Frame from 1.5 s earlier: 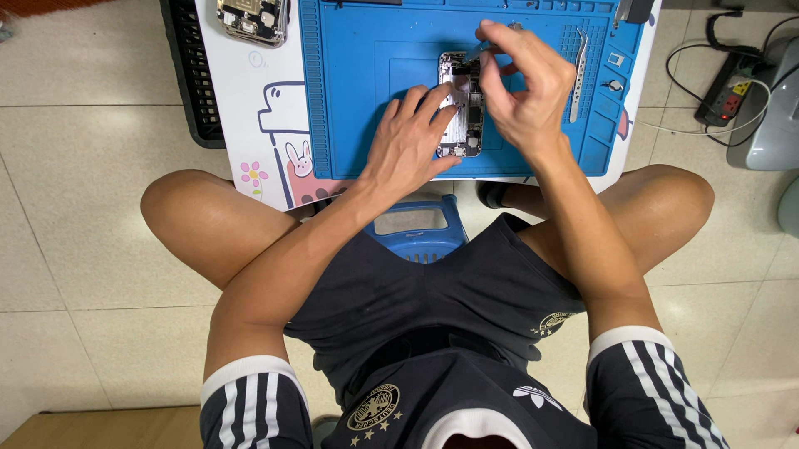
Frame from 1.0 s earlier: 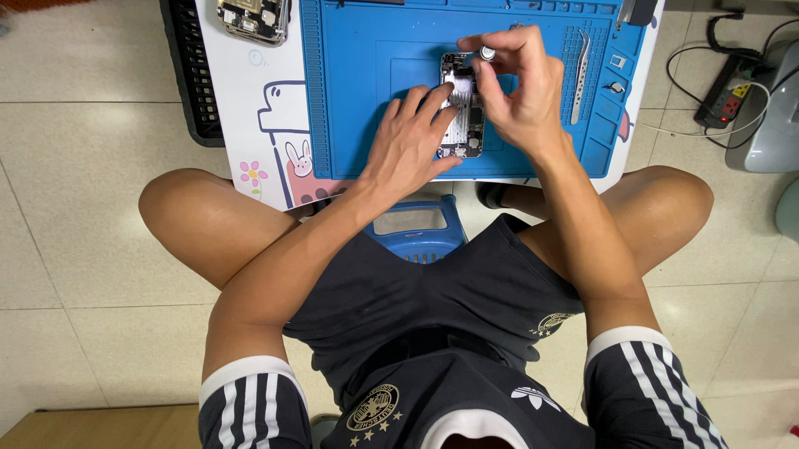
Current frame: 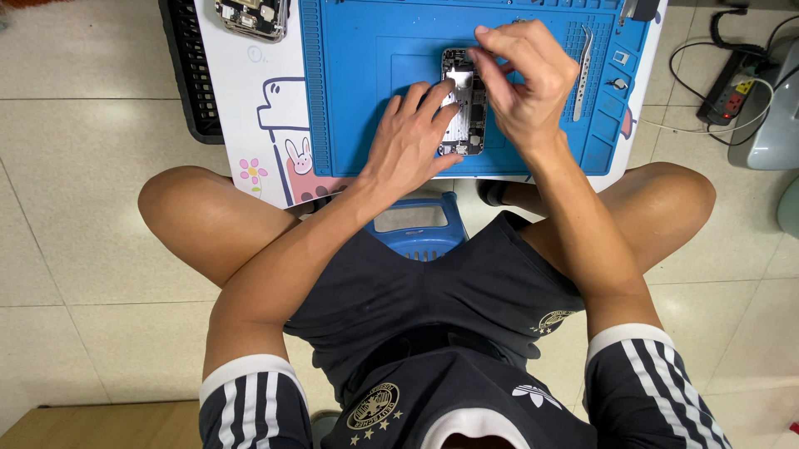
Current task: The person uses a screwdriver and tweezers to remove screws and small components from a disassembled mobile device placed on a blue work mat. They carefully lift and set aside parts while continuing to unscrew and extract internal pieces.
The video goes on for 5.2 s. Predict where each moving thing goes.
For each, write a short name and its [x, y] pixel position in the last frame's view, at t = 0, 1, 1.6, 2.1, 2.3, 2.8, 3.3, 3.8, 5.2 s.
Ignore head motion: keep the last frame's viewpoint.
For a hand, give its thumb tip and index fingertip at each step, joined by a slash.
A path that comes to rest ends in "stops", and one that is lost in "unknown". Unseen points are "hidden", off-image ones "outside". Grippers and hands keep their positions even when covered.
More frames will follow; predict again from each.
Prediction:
right hand: [472, 43]/[477, 36] [467, 34]/[495, 33] [483, 41]/[483, 41] [473, 38]/[490, 28] [477, 60]/[468, 30] [471, 49]/[487, 30] [476, 40]/[488, 29] [479, 50]/[478, 31] [477, 42]/[492, 51]

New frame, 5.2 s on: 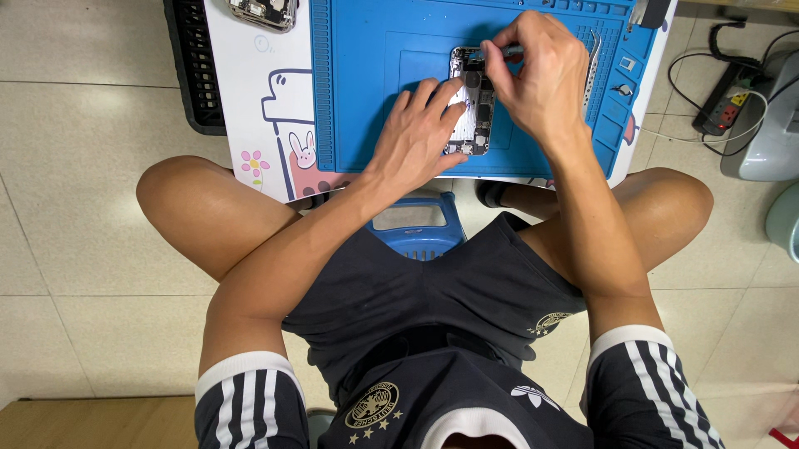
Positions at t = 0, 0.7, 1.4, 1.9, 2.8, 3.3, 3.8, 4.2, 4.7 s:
light blue precision screwdriver: [509, 52] [500, 54] [474, 41] hidden hidden hidden hidden hidden hidden
right hand: [489, 41]/[504, 51] [484, 42]/[502, 43] [477, 46]/[476, 32] [475, 43]/[479, 32] [476, 52]/[469, 30] [478, 49]/[477, 25] [469, 47]/[475, 28] [476, 54]/[466, 22] [479, 56]/[467, 26]

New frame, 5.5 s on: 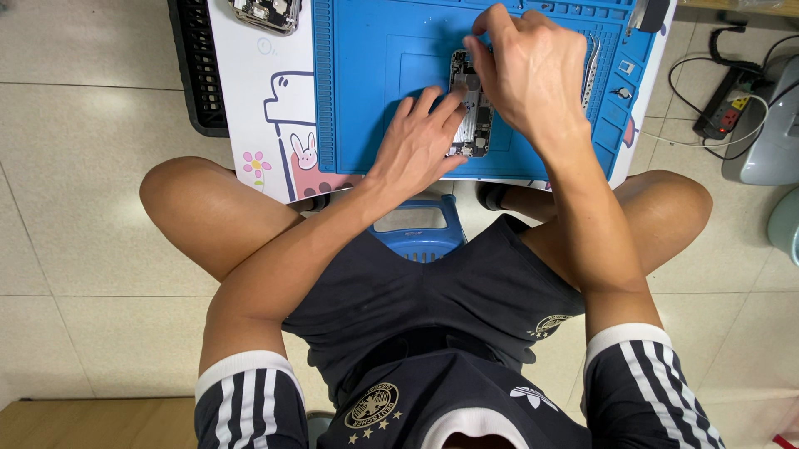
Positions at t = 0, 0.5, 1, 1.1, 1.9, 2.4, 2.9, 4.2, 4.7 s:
light blue precision screwdriver: [484, 41] [513, 41] [513, 50] [503, 60] [455, 98] [456, 126] stops
curved metal tweezers: [591, 79] [591, 79] [591, 79] [591, 79] [591, 79] [593, 82] [621, 61] [523, 78] [516, 84]
left hand: [464, 160]/[455, 111] [463, 160]/[456, 111] [466, 105]/[462, 83] [458, 88]/[459, 71] [442, 71]/[452, 68] [454, 92]/[460, 81] [449, 88]/[453, 80] [453, 88]/[461, 72] [454, 89]/[461, 71]
right hand: [474, 40]/[487, 31] [499, 27]/[499, 24] [514, 47]/[508, 43] [505, 64]/[506, 51] [455, 105]/[466, 100] [594, 70]/[605, 73] [614, 72]/[624, 65] [501, 70]/[501, 68] [493, 74]/[489, 73]

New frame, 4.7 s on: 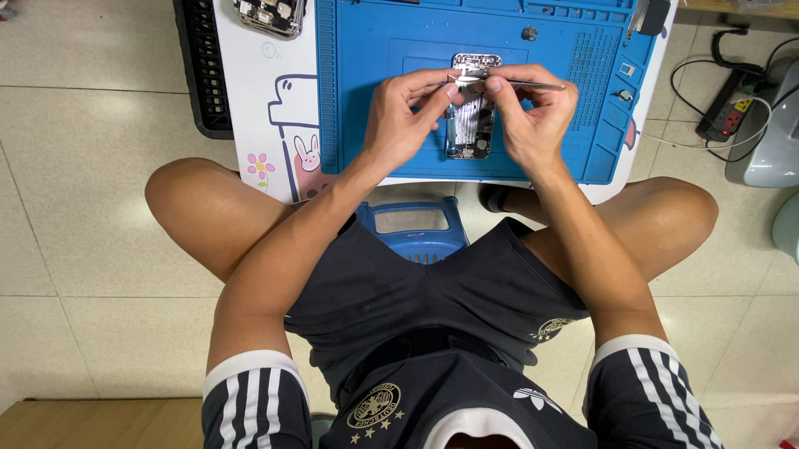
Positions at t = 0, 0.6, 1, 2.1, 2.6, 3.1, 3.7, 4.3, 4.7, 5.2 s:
light blue precision screwdriver: [451, 125] [451, 132] [442, 149] [444, 153] [445, 153] [445, 151] [442, 99] hidden hidden hidden
curved metal tweezers: [513, 82] [511, 77] [459, 57] [451, 52] [452, 51] [471, 50] [530, 80] [518, 89] [511, 88] [499, 90]
left hand: [454, 89]/[461, 72] [458, 94]/[464, 81] [457, 118]/[464, 127] [461, 120]/[461, 136] [461, 122]/[461, 138] [461, 121]/[462, 132] [452, 94]/[455, 74] [456, 102]/[459, 69] [457, 102]/[457, 68] [458, 104]/[455, 63]
right hand: [493, 75]/[489, 74] [492, 68]/[489, 69] [453, 52]/[453, 53] [447, 45]/[447, 51] [448, 46]/[446, 52] [466, 44]/[465, 48] [502, 74]/[507, 68] [492, 81]/[490, 79] [488, 81]/[489, 77] [479, 80]/[481, 79]

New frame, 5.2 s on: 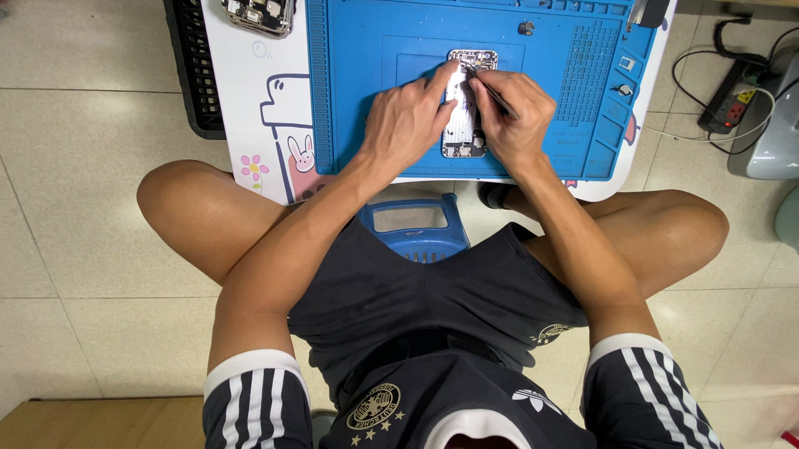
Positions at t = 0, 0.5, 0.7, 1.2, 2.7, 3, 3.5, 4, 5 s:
light blue precision screwdriver: hidden [425, 85] [392, 88] [415, 98] [409, 146] [409, 146] [409, 146] [409, 146] [517, 95]
curved metal tweezers: [493, 94] [491, 103] [488, 108] [475, 126] [467, 131] [497, 131] [502, 87] [515, 80] [559, 81]
tiny metal phone component: hidden hidden hidden [444, 79] [442, 79] [425, 68] [379, 23] [387, 19] hidden
left hand: [454, 102]/[451, 60] [449, 89]/[436, 50] [415, 95]/[422, 74] [433, 95]/[425, 77] [437, 72]/[447, 74] [420, 61]/[430, 71] [368, 17]/[383, 28] [377, 19]/[395, 21] outside/[346, 12]
right hand: [476, 79]/[477, 77] [473, 84]/[474, 82] [472, 87]/[474, 85] [461, 101]/[465, 98] [448, 109]/[452, 104] [464, 100]/[467, 98] [479, 73]/[478, 74] [505, 89]/[490, 82] [527, 90]/[532, 86]

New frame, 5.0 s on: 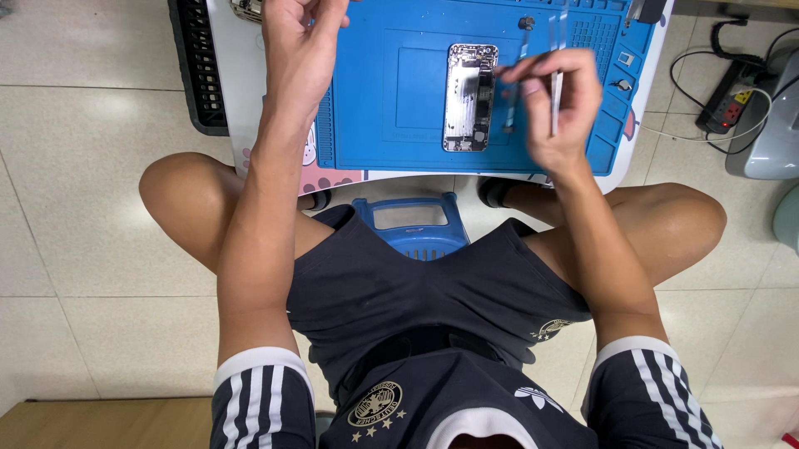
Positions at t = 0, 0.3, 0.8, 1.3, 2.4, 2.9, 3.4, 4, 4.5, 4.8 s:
light blue precision screwdriver: [516, 85] [609, 47] [519, 94] [517, 89] [671, 9] [660, 18] [649, 21] [649, 18] [639, 26] [632, 32]
curved metal tweezers: [557, 72] [657, 54] [572, 88] [542, 111] [692, 32] [662, 24] [655, 27] [653, 23] [646, 47] [512, 86]
left hand: outside/[346, 3] outside [390, 16]/[403, 25] [399, 25]/[411, 30] outside/[298, 4] outside outside outside outside outside/[321, 11]
right hand: [525, 82]/[531, 77] [615, 34]/[649, 41] [511, 105]/[565, 94] [511, 90]/[523, 110] [677, 2]/[692, 16] [663, 19]/[665, 12] [660, 23]/[659, 11] [653, 19]/[656, 2] [657, 23]/[638, 23] [460, 97]/[505, 94]

